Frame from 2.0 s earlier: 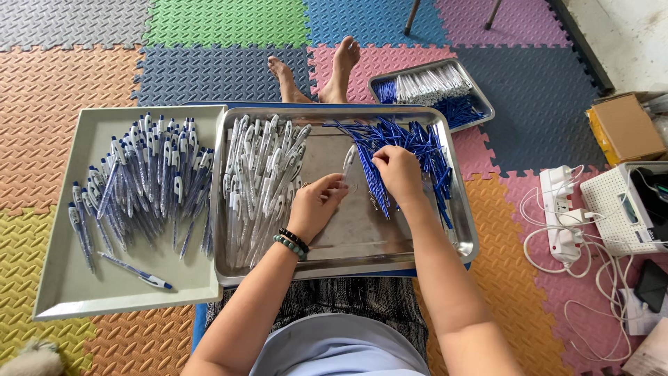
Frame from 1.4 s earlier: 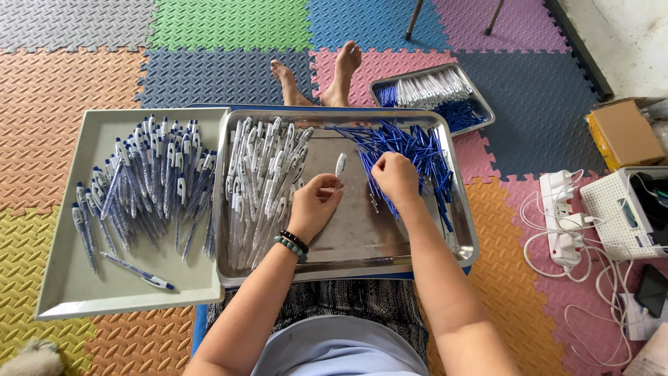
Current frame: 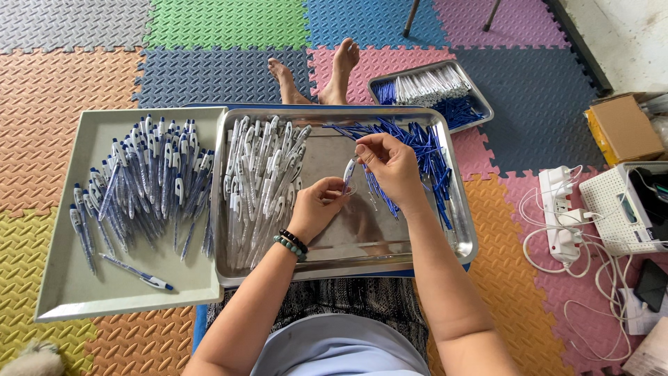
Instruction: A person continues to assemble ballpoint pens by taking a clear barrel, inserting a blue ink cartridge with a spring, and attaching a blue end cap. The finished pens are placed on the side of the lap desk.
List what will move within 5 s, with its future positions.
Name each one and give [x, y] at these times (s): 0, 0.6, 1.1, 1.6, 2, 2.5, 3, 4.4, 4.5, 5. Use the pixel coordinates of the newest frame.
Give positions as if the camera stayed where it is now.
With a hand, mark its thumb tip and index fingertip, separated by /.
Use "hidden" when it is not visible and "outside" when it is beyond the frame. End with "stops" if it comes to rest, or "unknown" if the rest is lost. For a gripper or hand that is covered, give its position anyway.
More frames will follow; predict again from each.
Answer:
clear pen barrel with white clip: [345, 184] [338, 179] [343, 184] [346, 188] [346, 188] [349, 191] [348, 189] [343, 181] [324, 168] [167, 174]
blue pen end cap: hidden [387, 173] [378, 153] [364, 157] [363, 157] [361, 163] [360, 160] [355, 155] [331, 139] hidden
left hand: [347, 197]/[344, 184] [342, 194]/[338, 173] [347, 195]/[343, 178] [349, 198]/[348, 181] [349, 198]/[350, 180] [352, 201]/[353, 182] [351, 198]/[352, 180] [351, 196]/[349, 178] [331, 183]/[328, 166] [181, 172]/[166, 157]
right hand: [357, 147]/[358, 145] [387, 174]/[387, 169] [374, 164]/[381, 148] [368, 149]/[372, 135] [364, 154]/[366, 142] [364, 157]/[358, 144] [364, 153]/[358, 148] [368, 153]/[364, 144] [378, 151]/[378, 144] [375, 195]/[374, 191]

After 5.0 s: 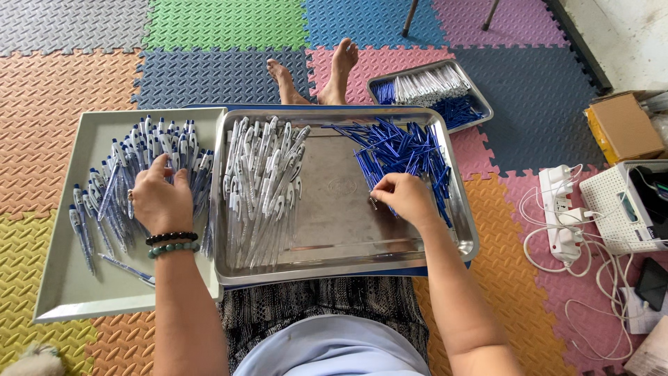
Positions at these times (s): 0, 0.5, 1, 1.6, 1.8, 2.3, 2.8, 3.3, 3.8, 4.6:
blue ink cartridge: hidden hidden hidden hidden hidden hidden [375, 179] [374, 144] [345, 179] hidden
left hand: [181, 173]/[165, 158] [256, 177]/[248, 171] [263, 180]/[254, 167] [343, 193]/[341, 177] [342, 194]/[339, 178] [340, 191]/[336, 176] [341, 193]/[335, 178] [344, 196]/[339, 181] [344, 196]/[341, 180] [342, 193]/[336, 177]
right hand: [374, 195]/[373, 191] [374, 199]/[375, 199] [369, 194]/[365, 186] [355, 165]/[361, 160] [349, 166]/[354, 163] [379, 162]/[378, 159] [376, 176]/[377, 178] [379, 142]/[390, 118] [353, 160]/[354, 145] [369, 157]/[367, 155]

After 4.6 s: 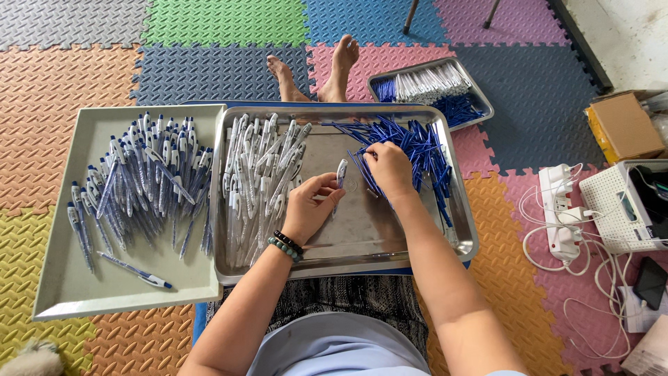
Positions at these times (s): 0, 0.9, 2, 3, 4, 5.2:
clear pen barrel with white clip: [338, 184] [341, 190] [341, 187] [341, 186] [161, 192] [174, 196]
blue pen end cap: [367, 155] [365, 153] [356, 162] [353, 161] hidden hidden
left hand: [342, 191]/[336, 175] [344, 195]/[341, 180] [344, 194]/[343, 179] [343, 192]/[342, 178] [172, 185]/[151, 171] [347, 193]/[348, 183]
right hand: [369, 155]/[367, 152] [367, 150]/[371, 134] [354, 159]/[358, 150] [352, 158]/[353, 158] [369, 190]/[373, 192] [366, 152]/[371, 148]

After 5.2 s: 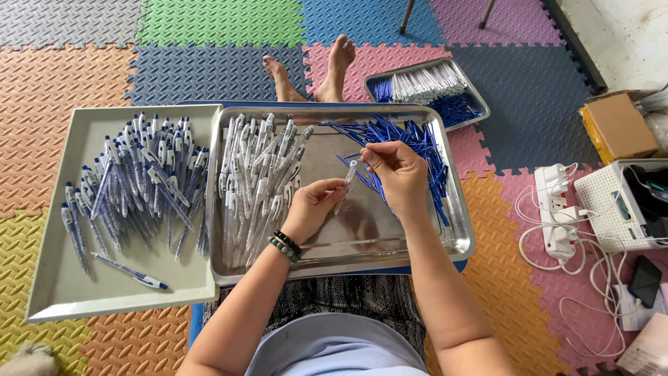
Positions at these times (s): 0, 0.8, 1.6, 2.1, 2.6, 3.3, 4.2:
blue ink cartridge: hidden hidden [377, 140] [373, 137] [344, 187] [338, 194] [334, 196]
right hand: [363, 152]/[368, 148] [374, 154]/[373, 153] [379, 140]/[381, 131] [381, 127]/[392, 109] [351, 158]/[352, 145] [390, 162]/[389, 160] [360, 163]/[363, 162]

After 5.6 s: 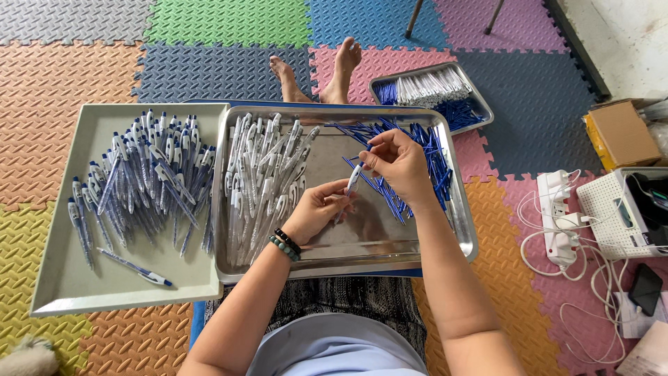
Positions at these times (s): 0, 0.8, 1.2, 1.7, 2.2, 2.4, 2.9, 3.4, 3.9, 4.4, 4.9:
clear pen barrel with white clip: [348, 191] [347, 190] [346, 191] [346, 189] [190, 165] [163, 202] [183, 218] stops
clear pen barrel with white clip: hidden hidden hidden hidden hidden hidden hidden [277, 199] [343, 197] [343, 196] [336, 186]
left hand: [351, 199]/[354, 181] [349, 198]/[353, 180] [349, 197]/[353, 182] [351, 198]/[353, 180] [198, 170]/[191, 157] [164, 185]/[150, 171] [262, 192]/[255, 187] [291, 195]/[284, 195] [355, 197]/[351, 177] [352, 196]/[350, 178] [344, 185]/[340, 167]
right hand: [360, 154]/[369, 145] [358, 153]/[361, 151] [358, 156]/[361, 158] [359, 155]/[360, 155] [391, 164]/[394, 162] [385, 174]/[384, 171] [374, 180]/[376, 179] [377, 172]/[377, 170] [360, 161]/[367, 155] [355, 171]/[359, 166] [358, 173]/[359, 168]

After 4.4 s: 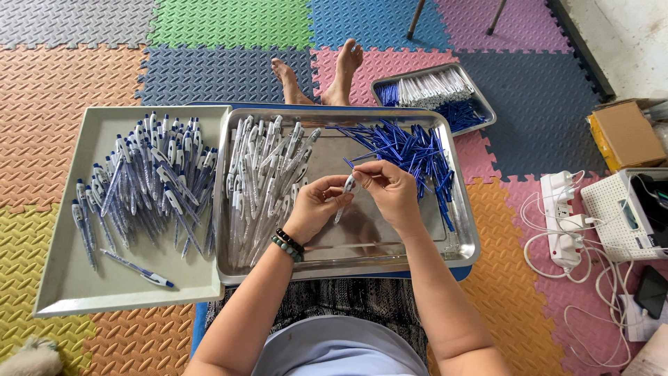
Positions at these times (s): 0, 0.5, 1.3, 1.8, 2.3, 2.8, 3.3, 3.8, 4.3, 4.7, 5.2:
blue ink cartridge: hidden [352, 167] [367, 157] [373, 141] [339, 201] [339, 201] hidden hidden hidden hidden hidden
blue pen end cap: hidden hidden hidden hidden hidden [387, 185] [368, 162] [362, 169] [358, 170] stops
left hand: [353, 198]/[350, 179] [344, 186]/[340, 169] [345, 187]/[343, 172] [350, 192]/[347, 177] stops
right hand: [354, 172]/[358, 168] [358, 175]/[360, 170] [368, 165]/[366, 155] [372, 140]/[373, 135] [388, 147]/[391, 140] [388, 186]/[389, 183] [372, 173]/[368, 157] [372, 156]/[373, 159] [359, 160]/[364, 154] [353, 161]/[354, 152] [349, 164]/[352, 163]

